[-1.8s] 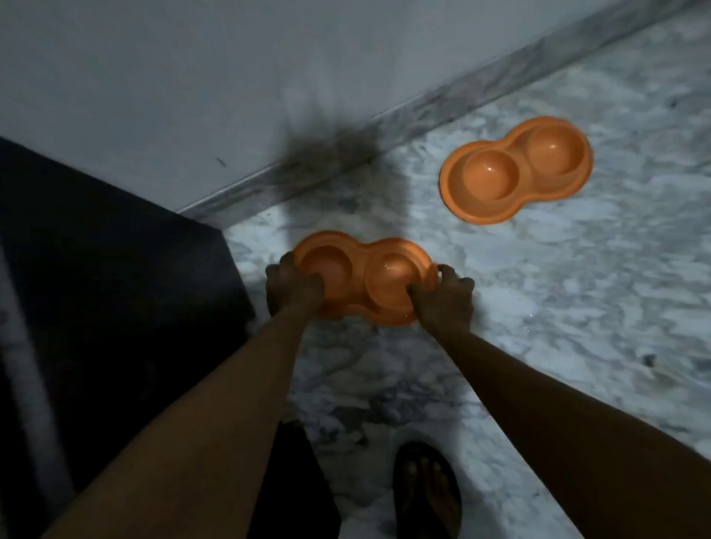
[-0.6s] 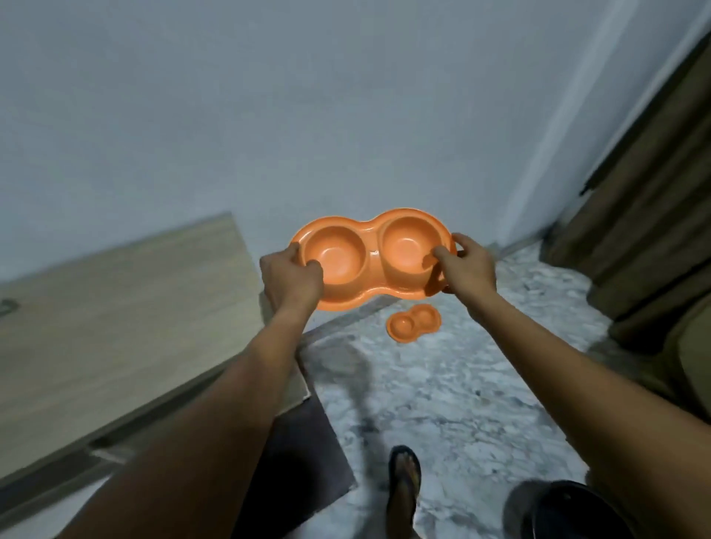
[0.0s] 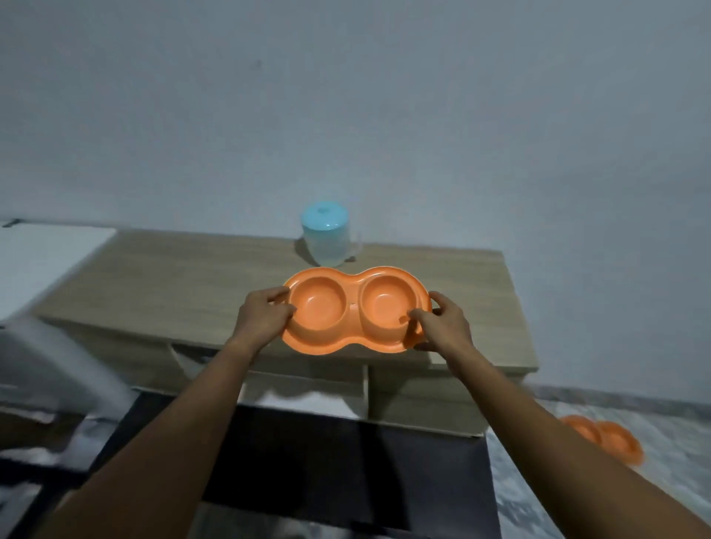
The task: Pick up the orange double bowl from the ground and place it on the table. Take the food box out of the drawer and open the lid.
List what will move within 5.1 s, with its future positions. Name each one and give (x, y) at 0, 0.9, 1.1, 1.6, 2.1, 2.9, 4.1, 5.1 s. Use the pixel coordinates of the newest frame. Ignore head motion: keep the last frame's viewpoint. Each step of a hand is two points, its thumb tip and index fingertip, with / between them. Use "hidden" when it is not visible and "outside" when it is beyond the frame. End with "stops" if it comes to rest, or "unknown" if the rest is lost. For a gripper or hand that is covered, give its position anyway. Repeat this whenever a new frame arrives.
orange double pet bowl: (354, 310) (259, 288) stops
clear plastic food box: hidden hidden hidden (209, 361) (217, 365) (136, 305) (169, 273) (166, 257)
clear lid with blue rim: hidden hidden hidden (214, 357) (222, 361) (148, 293) (179, 268) (181, 249)
left hand: (295, 308)/(290, 291) (205, 283)/(206, 274) (177, 310)/(178, 306) (195, 363)/(192, 363) (190, 366)/(194, 365) (121, 288)/(120, 295) (164, 258)/(168, 251) (176, 231)/(178, 236)
right hand: (411, 310)/(424, 291) (282, 287)/(301, 289) (244, 330)/(244, 330) (235, 369)/(238, 366) (237, 371)/(239, 368) (158, 295)/(167, 301) (160, 273)/(167, 284) (170, 260)/(173, 268)

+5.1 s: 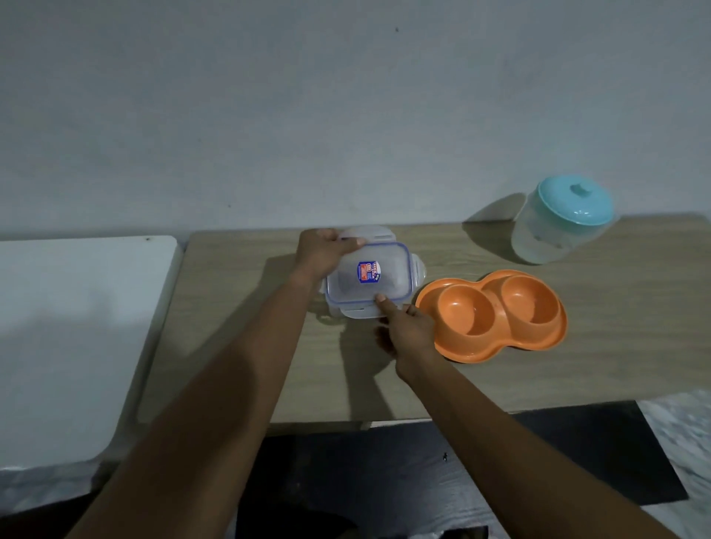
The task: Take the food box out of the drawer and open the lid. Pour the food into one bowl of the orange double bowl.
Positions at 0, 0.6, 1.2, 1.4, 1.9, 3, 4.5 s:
clear plastic food box: (367, 291) (367, 291) (367, 291) (365, 290) (415, 268) (540, 275) (534, 280)
clear lid with blue rim: (370, 272) (368, 362) (363, 371) stops
left hand: (365, 246)/(353, 249) (352, 402)/(353, 387) (339, 315)/(329, 302) (341, 297)/(336, 291) (379, 277)/(382, 274) (501, 355)/(454, 294) (494, 352)/(459, 293)
right hand: (376, 297)/(387, 310) (395, 346)/(389, 337) (404, 311)/(410, 300) (399, 285)/(402, 290) (455, 263)/(450, 265) (555, 277)/(566, 230) (546, 289)/(562, 241)

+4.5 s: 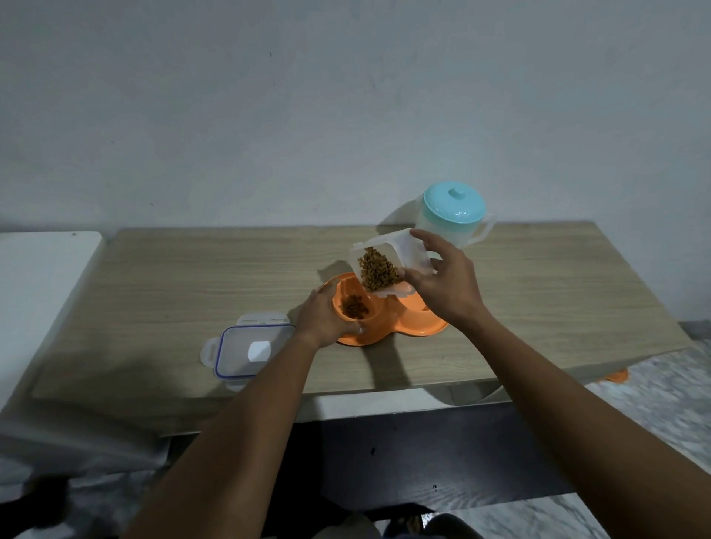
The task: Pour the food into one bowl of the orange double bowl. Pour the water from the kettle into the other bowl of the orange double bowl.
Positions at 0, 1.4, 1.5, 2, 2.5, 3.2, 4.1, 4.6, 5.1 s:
clear plastic food box: (390, 263) (382, 242) (378, 243) (353, 240) stops
clear pitcher with blue lid: (451, 214) (451, 214) (451, 214) (451, 214) (451, 214) (447, 225) (491, 271) stops
left hand: (369, 331)/(349, 281) (371, 332)/(341, 280) (371, 330)/(341, 279) (370, 330)/(340, 279) (389, 323)/(342, 280) stops
right hand: (397, 270)/(413, 231) (407, 239)/(417, 227) (401, 237)/(411, 230) (380, 228)/(376, 234) (428, 233)/(422, 224) (479, 203)/(472, 217) (503, 241)/(542, 262) (500, 242)/(518, 267) (501, 240)/(522, 266)

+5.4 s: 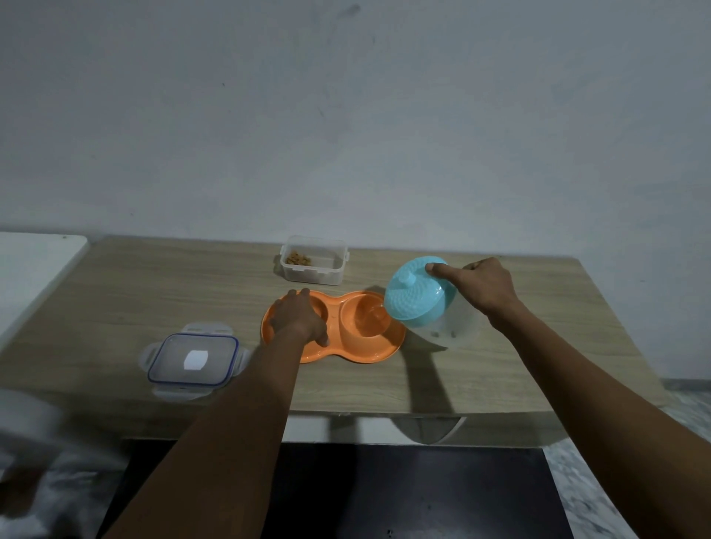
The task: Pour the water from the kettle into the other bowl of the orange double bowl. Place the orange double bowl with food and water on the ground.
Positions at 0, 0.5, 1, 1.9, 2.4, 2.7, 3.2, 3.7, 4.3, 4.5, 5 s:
orange double pet bowl: (334, 326) (334, 326) (334, 326) (334, 326) (334, 326) (334, 326) (334, 326) (336, 326) (458, 341) (583, 356) outside
clear pitcher with blue lid: (430, 300) (432, 298) (436, 296) (435, 298) (424, 275) (408, 249) (396, 241) stops
left hand: (327, 345)/(304, 290) (326, 345)/(303, 290) (327, 346)/(303, 289) (327, 346)/(304, 289) (330, 344)/(305, 289) (328, 344)/(303, 289) (332, 338)/(302, 284) (280, 320)/(284, 328) (405, 332)/(389, 315) (531, 346)/(504, 327) outside
right hand: (429, 265)/(458, 290) (431, 263)/(462, 286) (432, 261)/(464, 283) (437, 263)/(465, 288) (449, 248)/(449, 265) (430, 231)/(435, 249) (430, 225)/(432, 244) (393, 315)/(398, 322) (535, 332)/(530, 335) (676, 347)/(677, 350) outside

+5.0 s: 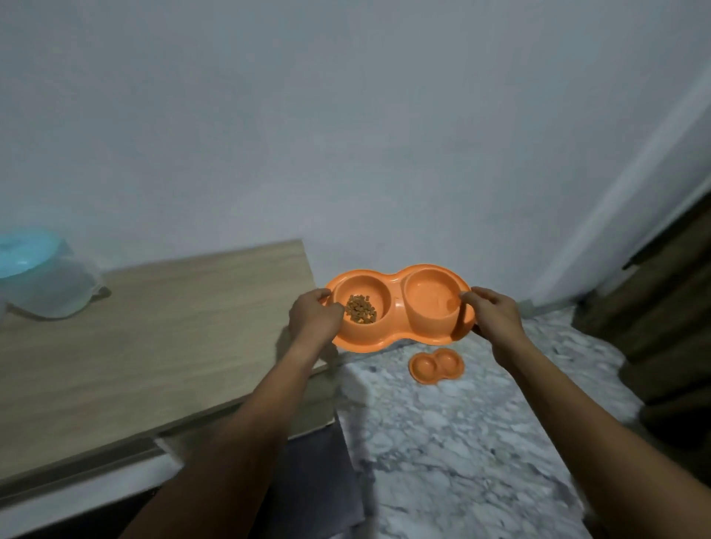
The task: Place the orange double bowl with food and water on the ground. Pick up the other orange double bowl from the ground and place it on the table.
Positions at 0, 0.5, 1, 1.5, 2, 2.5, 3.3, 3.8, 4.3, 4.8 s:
orange double pet bowl: (398, 308) (435, 318) (393, 367) (382, 380) (385, 381) (385, 381) (385, 381) (385, 381) hidden hidden
orange double pet bowl: (435, 366) (435, 366) (435, 366) (435, 366) (435, 366) (446, 355) (453, 278) (314, 283) outside outside
left hand: (339, 303)/(331, 287) (399, 320)/(401, 317) (373, 376)/(368, 369) (364, 385)/(361, 380) (423, 361)/(411, 355) (421, 369)/(417, 362) (410, 291)/(402, 277) (254, 296)/(239, 255) outside outside
right hand: (461, 291)/(462, 289) (476, 316)/(474, 312) (414, 361)/(414, 359) (403, 374)/(403, 375) (445, 358)/(452, 357) (460, 369)/(465, 370) (477, 301)/(487, 298) (376, 281)/(399, 269) (113, 379)/(155, 356) outside/(43, 389)

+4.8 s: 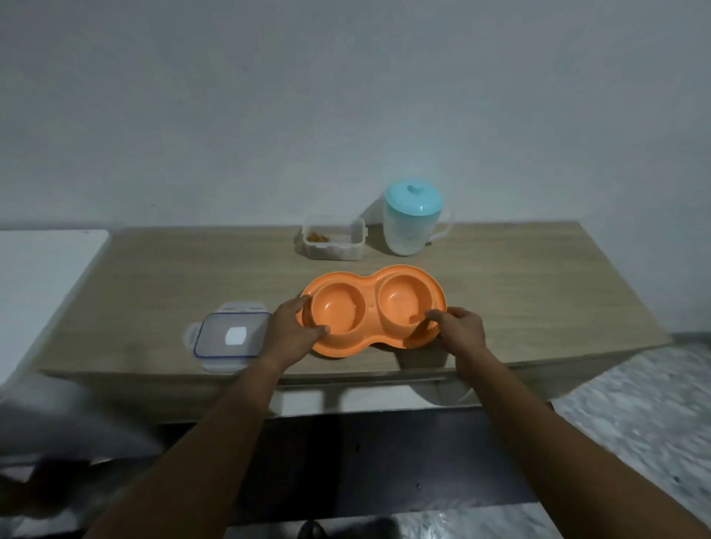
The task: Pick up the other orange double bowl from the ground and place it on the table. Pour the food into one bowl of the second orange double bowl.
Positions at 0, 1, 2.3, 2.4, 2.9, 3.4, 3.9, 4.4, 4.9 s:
orange double pet bowl: (371, 310) (353, 311) stops
clear plastic food box: (334, 238) (334, 238) (359, 253) (361, 256) (354, 262) (348, 261) stops
left hand: (330, 331)/(310, 296) (317, 342)/(299, 290) (325, 343)/(302, 292) (323, 342)/(302, 291) (320, 342)/(298, 294) stops
right hand: (424, 311)/(433, 313) (361, 248)/(375, 250) (380, 267)/(379, 257) (381, 268)/(383, 254) (366, 274)/(374, 247) (357, 276)/(370, 242) stops

